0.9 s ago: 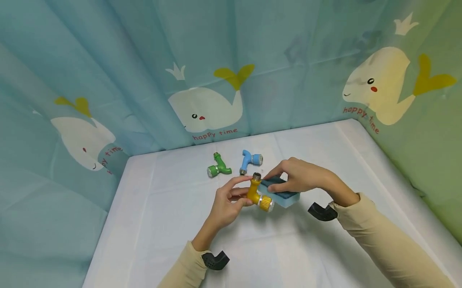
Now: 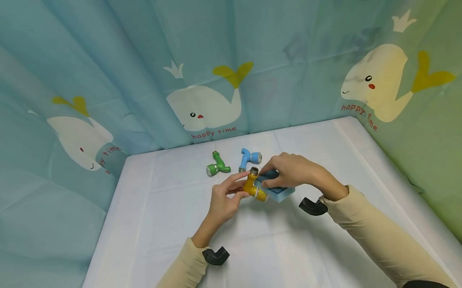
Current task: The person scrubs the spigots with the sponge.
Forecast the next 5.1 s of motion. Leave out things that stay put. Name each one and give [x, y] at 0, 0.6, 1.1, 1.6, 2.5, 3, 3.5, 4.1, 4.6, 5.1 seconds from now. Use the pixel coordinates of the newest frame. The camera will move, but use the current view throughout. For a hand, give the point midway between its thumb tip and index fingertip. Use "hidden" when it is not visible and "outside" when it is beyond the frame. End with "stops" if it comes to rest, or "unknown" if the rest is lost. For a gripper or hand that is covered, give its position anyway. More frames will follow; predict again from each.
yellow spigot: [251, 187] [231, 172] [234, 173] [235, 175] [240, 184] [239, 185] [260, 176] [285, 165] [283, 164] [282, 162]
blue sponge with dark scouring pad: [276, 186] [259, 171] [256, 163] [263, 157] [275, 186] [272, 186] [316, 176] [338, 181] [335, 181] [333, 182]
left hand: [249, 184] [231, 169] [232, 168] [236, 169] [242, 176] [243, 175] [265, 169] [289, 157] [286, 157] [271, 152]
right hand: [260, 182] [256, 163] [254, 165] [262, 156] [267, 179] [268, 180] [315, 168] [338, 173] [335, 172] [332, 174]

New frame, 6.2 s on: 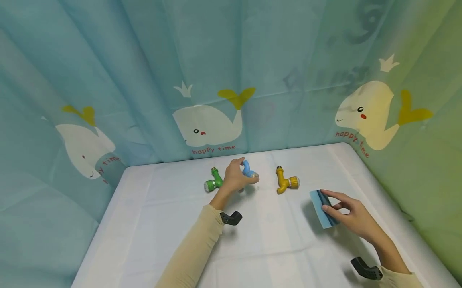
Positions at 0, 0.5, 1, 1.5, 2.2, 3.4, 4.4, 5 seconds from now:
blue spigot: [248, 171] [243, 174] [253, 190] [249, 190] [251, 193] [252, 198] [246, 207] [246, 194]
blue sponge with dark scouring pad: [324, 209] [317, 207] [282, 197] [268, 194] [269, 193] [274, 179] [259, 197] [264, 198]
left hand: [251, 168] [245, 172] [251, 189] [249, 189] [249, 193] [250, 198] [249, 199] [245, 195]
right hand: [324, 201] [317, 198] [283, 191] [265, 194] [264, 193] [265, 190] [255, 206] [257, 206]

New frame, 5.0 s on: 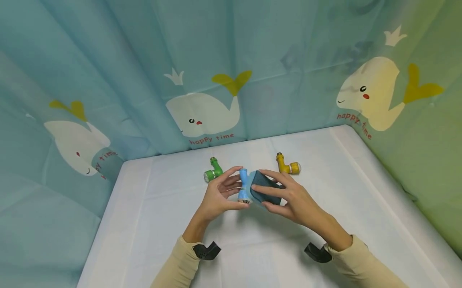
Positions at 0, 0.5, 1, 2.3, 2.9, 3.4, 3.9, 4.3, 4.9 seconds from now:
blue spigot: [245, 186] [242, 180] [241, 179] [241, 186] [239, 184] [236, 175] [232, 172] [230, 171] [227, 170]
blue sponge with dark scouring pad: [264, 189] [267, 182] [265, 181] [262, 187] [269, 188] [267, 182] [261, 180] stops
left hand: [244, 186] [240, 181] [239, 182] [239, 188] [235, 184] [231, 177] [226, 173] [226, 172] [223, 170]
right hand: [257, 197] [259, 189] [260, 185] [256, 182] [262, 183] [270, 174] [268, 171] [267, 170] [262, 175]

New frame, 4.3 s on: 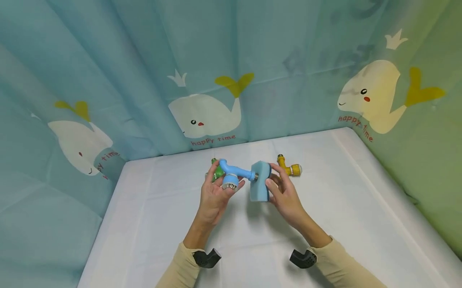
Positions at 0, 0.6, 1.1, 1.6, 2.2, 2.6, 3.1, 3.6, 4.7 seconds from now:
blue spigot: [232, 172] [229, 170] [229, 170] [231, 172] [233, 174] [233, 175] [241, 185] [239, 185] [239, 189]
blue sponge with dark scouring pad: [260, 181] [259, 182] [258, 182] [262, 177] [257, 179] [259, 179] [266, 193] [268, 192] [268, 186]
left hand: [228, 173] [224, 171] [224, 170] [226, 172] [230, 175] [230, 175] [238, 185] [237, 181] [233, 181]
right hand: [269, 171] [263, 176] [264, 174] [262, 172] [251, 185] [255, 184] [264, 185] [267, 187] [269, 183]

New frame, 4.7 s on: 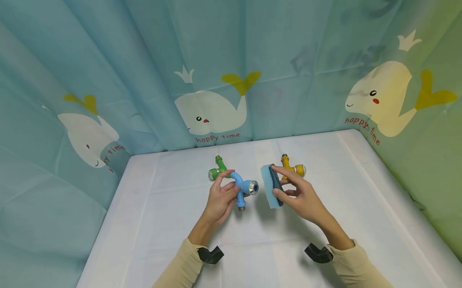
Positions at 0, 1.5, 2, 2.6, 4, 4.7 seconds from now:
blue spigot: [242, 187] [236, 177] [237, 174] [235, 178] [239, 183] [242, 190]
blue sponge with dark scouring pad: [271, 186] [259, 179] [257, 175] [258, 176] [274, 177] [282, 183]
left hand: [236, 179] [230, 172] [230, 170] [231, 173] [237, 176] [236, 181]
right hand: [272, 182] [259, 175] [260, 172] [256, 174] [268, 175] [276, 179]

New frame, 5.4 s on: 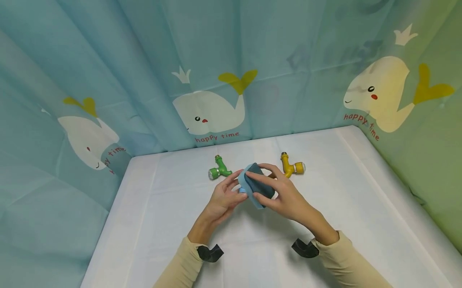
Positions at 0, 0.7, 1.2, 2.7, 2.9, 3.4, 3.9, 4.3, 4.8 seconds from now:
blue spigot: [243, 190] [248, 194] [242, 186] [227, 171] [228, 175] [234, 178] [238, 182] [239, 177] [235, 180]
blue sponge with dark scouring pad: [256, 185] [257, 179] [260, 183] [262, 175] [261, 173] [252, 183] [254, 182] [255, 187] [256, 192]
left hand: [245, 183] [245, 186] [243, 184] [222, 168] [224, 169] [232, 175] [237, 177] [236, 177] [232, 178]
right hand: [251, 186] [253, 188] [253, 181] [269, 163] [265, 165] [247, 184] [253, 183] [253, 189] [250, 190]

